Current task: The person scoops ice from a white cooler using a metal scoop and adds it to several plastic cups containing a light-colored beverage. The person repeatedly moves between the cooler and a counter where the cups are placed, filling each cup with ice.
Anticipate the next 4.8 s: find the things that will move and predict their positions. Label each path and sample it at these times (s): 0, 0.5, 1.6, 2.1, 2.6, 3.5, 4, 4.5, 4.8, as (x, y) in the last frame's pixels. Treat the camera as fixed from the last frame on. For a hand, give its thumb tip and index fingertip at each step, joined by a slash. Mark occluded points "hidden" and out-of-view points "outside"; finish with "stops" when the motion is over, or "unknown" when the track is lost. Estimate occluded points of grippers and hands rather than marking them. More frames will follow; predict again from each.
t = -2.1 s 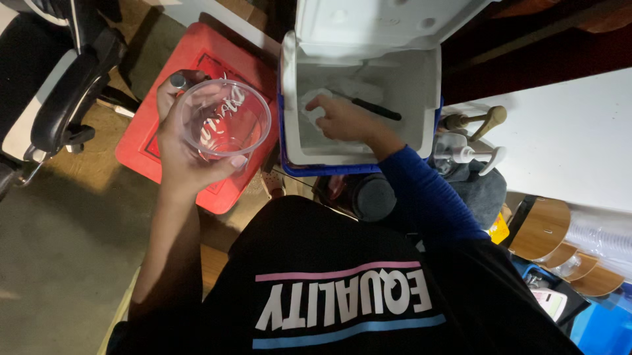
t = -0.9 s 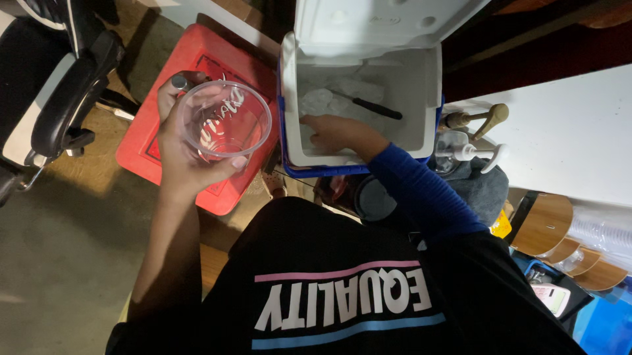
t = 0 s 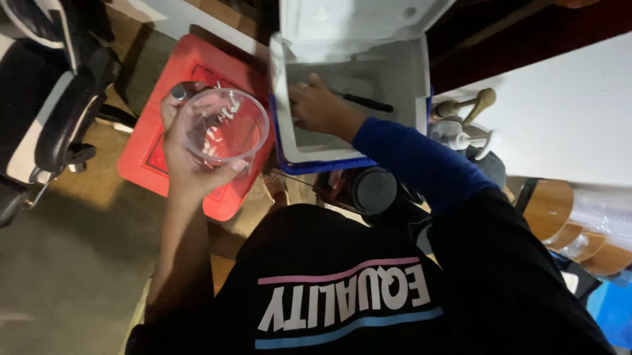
clear plastic cup with round sticker: (224, 128) (207, 137) (230, 110) (225, 90) (211, 99) (210, 107) (209, 102) (211, 114) (202, 107)
black-handled knife: (359, 101) (359, 101) (359, 101) (359, 101) (359, 101) (353, 138) (386, 120) (352, 130) (367, 112)
left hand: (243, 158)/(210, 100) (231, 165)/(197, 113) (248, 137)/(221, 66) (246, 129)/(209, 52) (234, 129)/(200, 64) (236, 130)/(191, 72) (237, 135)/(192, 75) (238, 138)/(192, 81) (232, 137)/(183, 80)
right hand: (298, 126)/(291, 113) (295, 116)/(287, 108) (454, 152)/(439, 136) (478, 176)/(470, 180) (506, 171)/(509, 171) (356, 140)/(363, 135) (391, 136)/(395, 138) (356, 132)/(361, 124) (377, 133)/(384, 127)

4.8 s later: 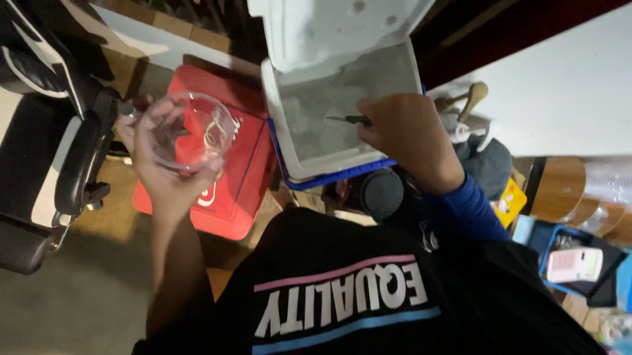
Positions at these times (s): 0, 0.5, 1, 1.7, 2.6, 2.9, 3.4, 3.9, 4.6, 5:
clear plastic cup with round sticker: (190, 133) (194, 138) (182, 140) (193, 131) (184, 138) (193, 135) (196, 135) (191, 137) (192, 140) (192, 178)
black-handled knife: (352, 119) (318, 121) (342, 119) (338, 115) (373, 115) (367, 107) (347, 122) (345, 124) (344, 126) (332, 110)
left hand: (221, 158)/(170, 110) (221, 161)/(169, 114) (211, 161)/(163, 116) (222, 157)/(175, 108) (213, 160)/(164, 111) (221, 162)/(175, 109) (221, 162)/(176, 112) (217, 163)/(169, 113) (219, 164)/(173, 118) (218, 198)/(173, 159)
right hand: (367, 138)/(373, 131) (321, 124)/(329, 111) (345, 118)/(352, 110) (336, 114)/(346, 99) (383, 116)/(393, 109) (370, 109)/(380, 101) (347, 121)/(369, 105) (355, 109)/(364, 92) (341, 109)/(348, 102) (335, 104)/(338, 95)

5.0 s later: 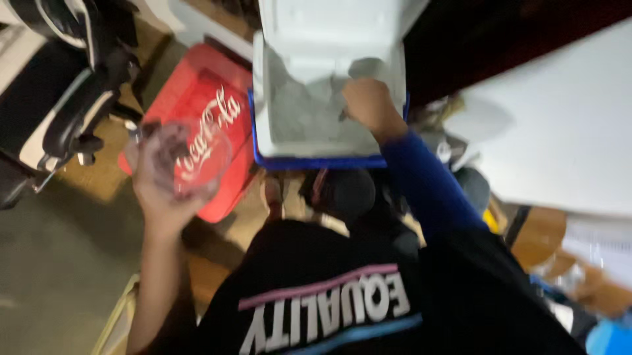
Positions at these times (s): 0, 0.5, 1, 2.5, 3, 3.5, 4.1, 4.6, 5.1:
clear plastic cup with round sticker: (191, 158) (187, 160) (189, 159) (185, 164) (191, 163) (197, 168) (202, 117) (214, 117) (263, 160)
black-handled knife: (344, 114) (333, 102) (315, 130) (336, 117) (327, 125) (338, 117) (458, 204) hidden hidden
left hand: (213, 182)/(174, 135) (211, 183)/(171, 138) (212, 180)/(172, 136) (209, 187)/(168, 143) (211, 184)/(171, 136) (216, 180)/(176, 136) (235, 143)/(188, 93) (249, 150)/(196, 91) (279, 190)/(249, 118)
right hand: (344, 108)/(349, 99) (347, 108)/(354, 106) (322, 130)/(326, 120) (346, 125)/(344, 120) (338, 127)/(335, 123) (341, 112)/(349, 106) (480, 219)/(476, 216) (404, 205)/(409, 204) (444, 203)/(436, 205)

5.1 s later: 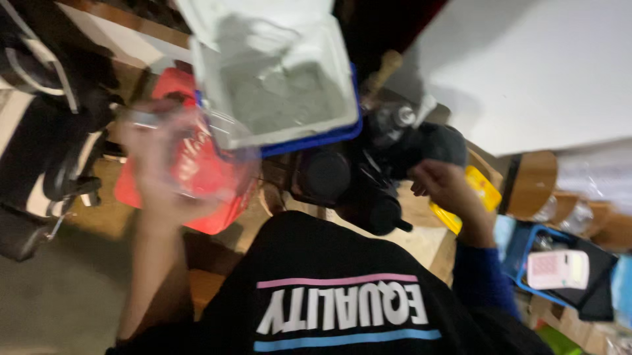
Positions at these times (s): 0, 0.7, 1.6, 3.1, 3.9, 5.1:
clear plastic cup with round sticker: (212, 158) (249, 173) (260, 164) (233, 117) (256, 198) (288, 80)
metal ice scoop: hidden (317, 105) (308, 120) (331, 80) (290, 139) (313, 55)
left hand: (235, 184)/(189, 119) (264, 198)/(244, 147) (263, 192)/(257, 146) (259, 151)/(225, 91) (272, 222)/(250, 165) (305, 108)/(271, 49)
right hand: (418, 176)/(412, 179) (339, 99)/(328, 78) (320, 124)/(323, 118) (376, 86)/(379, 73) (304, 138)/(301, 135) (337, 38)/(349, 36)

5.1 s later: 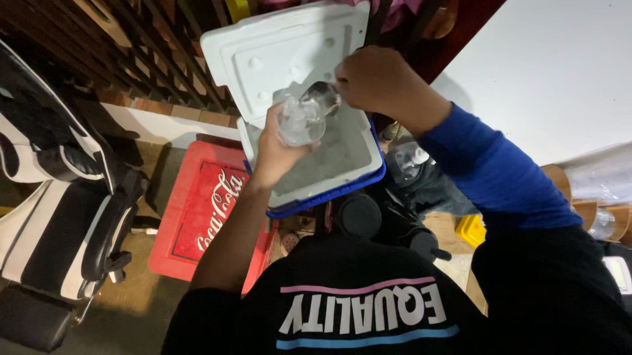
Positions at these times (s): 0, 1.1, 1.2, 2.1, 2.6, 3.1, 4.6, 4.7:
clear plastic cup with round sticker: (300, 122) (202, 223) (172, 292) outside outside outside hidden hidden
metal ice scoop: (321, 99) hidden hidden hidden hidden hidden (324, 191) (328, 199)
plastic cup of light coffee: hidden hidden hidden outside outside outside (240, 294) (244, 285)
left hand: (317, 143)/(284, 99) (217, 244)/(187, 188) (163, 332)/(163, 249) outside outside outside (273, 292)/(219, 275) (276, 286)/(224, 269)
right hand: (340, 83)/(349, 81) (225, 151)/(207, 142) (187, 240)/(129, 221) outside outside outside (356, 186)/(355, 180) (357, 192)/(355, 185)

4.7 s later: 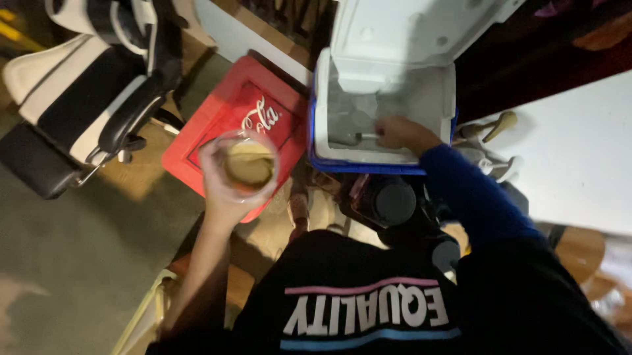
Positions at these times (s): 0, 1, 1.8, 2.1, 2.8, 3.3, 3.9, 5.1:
metal ice scoop: (348, 137) (368, 138) (352, 134) (386, 94) (423, 82) (479, 34) (356, 136) (426, 104)
plastic cup of light coffee: (247, 165) (316, 199) (276, 140) (311, 100) (391, 85) (371, 78) (287, 118) (362, 110)
left hand: (276, 184)/(231, 141) (324, 223)/(319, 173) (293, 166)/(271, 114) (316, 131)/(308, 70) (394, 111)/(388, 61) (379, 110)/(365, 52) (309, 147)/(279, 91) (365, 140)/(360, 79)
right hand: (381, 139)/(381, 133) (373, 146)/(381, 135) (380, 138)/(381, 132) (416, 109)/(415, 104) (463, 81)/(468, 79) (536, 66)/(536, 59) (366, 131)/(368, 131) (473, 122)/(468, 119)

